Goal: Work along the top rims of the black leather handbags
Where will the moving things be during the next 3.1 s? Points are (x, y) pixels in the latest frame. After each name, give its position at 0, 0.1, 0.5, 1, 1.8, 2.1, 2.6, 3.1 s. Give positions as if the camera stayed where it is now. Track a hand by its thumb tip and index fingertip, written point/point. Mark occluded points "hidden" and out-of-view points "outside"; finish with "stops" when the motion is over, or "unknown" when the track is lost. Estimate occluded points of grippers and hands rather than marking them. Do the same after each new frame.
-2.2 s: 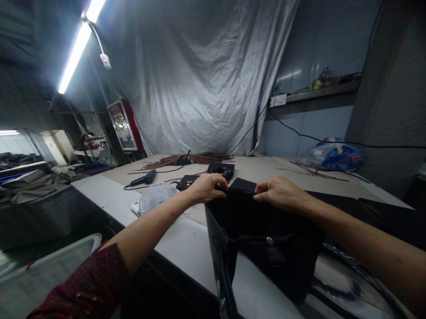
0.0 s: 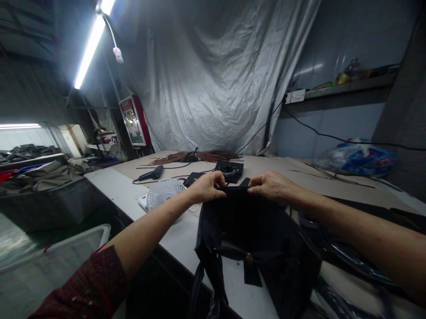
black leather handbag with lining: (254, 243) (259, 243) (264, 244) (272, 245) (274, 244) (270, 245) (255, 243) (261, 242)
left hand: (224, 195)/(224, 187) (227, 194)/(227, 188) (230, 193)/(232, 189) (233, 193)/(233, 189) (235, 189)/(233, 189) (230, 193)/(231, 184) (231, 191)/(229, 191) (233, 189)/(233, 191)
right hand: (250, 191)/(251, 194) (250, 191)/(251, 194) (250, 192)/(251, 195) (252, 191)/(253, 195) (249, 192)/(248, 191) (240, 190)/(240, 192) (238, 188)/(240, 193) (240, 188)/(237, 191)

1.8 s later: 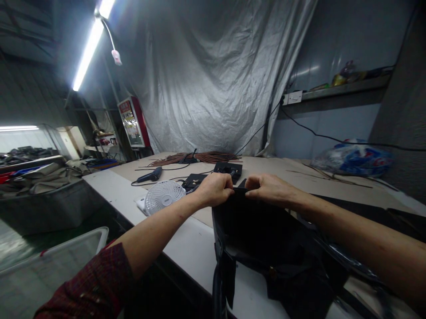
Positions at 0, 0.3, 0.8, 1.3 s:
black leather handbag with lining: (272, 246) (268, 247) (253, 245) (259, 244)
right hand: (247, 194)/(245, 193) (238, 192)/(237, 194) (235, 190)/(237, 195) (238, 190)/(234, 193)

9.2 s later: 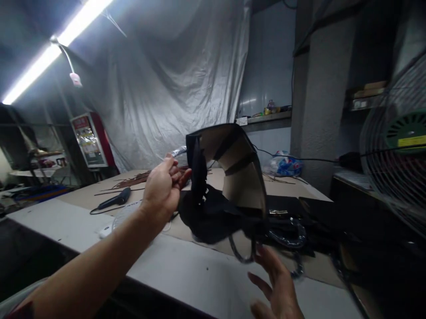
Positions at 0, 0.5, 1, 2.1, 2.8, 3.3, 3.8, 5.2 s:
black leather handbag with lining: (225, 186) (257, 246) (262, 243) (233, 241) (239, 251) (243, 259) (225, 253) (223, 268)
left hand: (172, 157)/(175, 164) (194, 245)/(196, 256) (204, 264)/(207, 257) (202, 256)/(200, 244) unknown

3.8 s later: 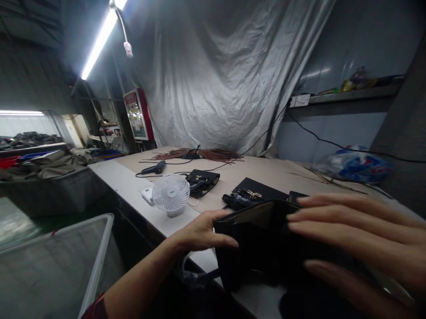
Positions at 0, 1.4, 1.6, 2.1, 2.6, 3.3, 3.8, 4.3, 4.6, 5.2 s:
black leather handbag with lining: (273, 253) (269, 268) (273, 269) (284, 271) (286, 271) (293, 265) (296, 266) (292, 261) (293, 265) (296, 260)
left hand: (238, 248)/(240, 230) (235, 224)/(241, 230) (234, 226)/(239, 226) (236, 226)/(243, 226) (237, 229)/(243, 233) (257, 217)/(252, 218) (260, 218)/(256, 219) (267, 209)/(268, 207) (267, 213)/(271, 211) (275, 204)/(277, 202)
right hand: (298, 253)/(281, 232) (240, 222)/(245, 233) (254, 221)/(258, 233) (265, 210)/(270, 222) (267, 210)/(267, 222) (288, 206)/(283, 202) (282, 204)/(284, 211) (293, 205)/(290, 203) (296, 202)/(291, 202) (323, 185)/(323, 186)

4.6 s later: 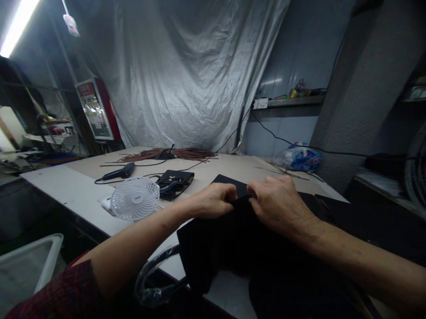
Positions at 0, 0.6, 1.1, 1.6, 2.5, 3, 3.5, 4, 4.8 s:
black leather handbag with lining: (253, 255) (256, 249) (234, 235) (243, 231) (239, 231) (238, 233) (240, 232) (240, 229) (243, 238)
left hand: (231, 208)/(235, 206) (239, 198)/(241, 197) (203, 188)/(203, 188) (226, 197)/(244, 188) (238, 186)/(236, 189) (237, 187)/(234, 189) (237, 187)/(235, 189) (237, 186)/(235, 187) (231, 199)/(230, 185)
right hand: (255, 194)/(251, 194) (274, 176)/(274, 177) (306, 190)/(304, 190) (288, 220)/(297, 204) (284, 205)/(282, 200) (279, 200)/(276, 202) (266, 196)/(265, 198) (252, 189)/(250, 190) (258, 196)/(258, 199)

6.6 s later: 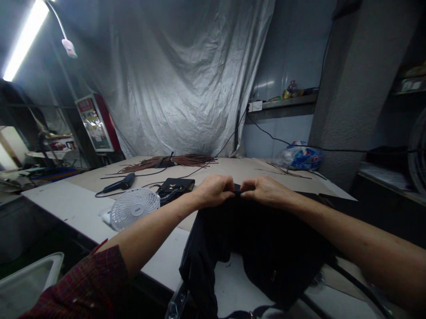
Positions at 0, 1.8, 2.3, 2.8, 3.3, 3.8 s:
black leather handbag with lining: (253, 246) (248, 209) (247, 206) (223, 212) (245, 252) (238, 260)
left hand: (231, 198)/(232, 191) (177, 176)/(182, 176) (178, 233)/(188, 211) (174, 236)/(165, 196) (204, 242)/(202, 202) (204, 242)/(202, 203)
right hand: (243, 196)/(240, 196) (259, 161)/(256, 160) unknown

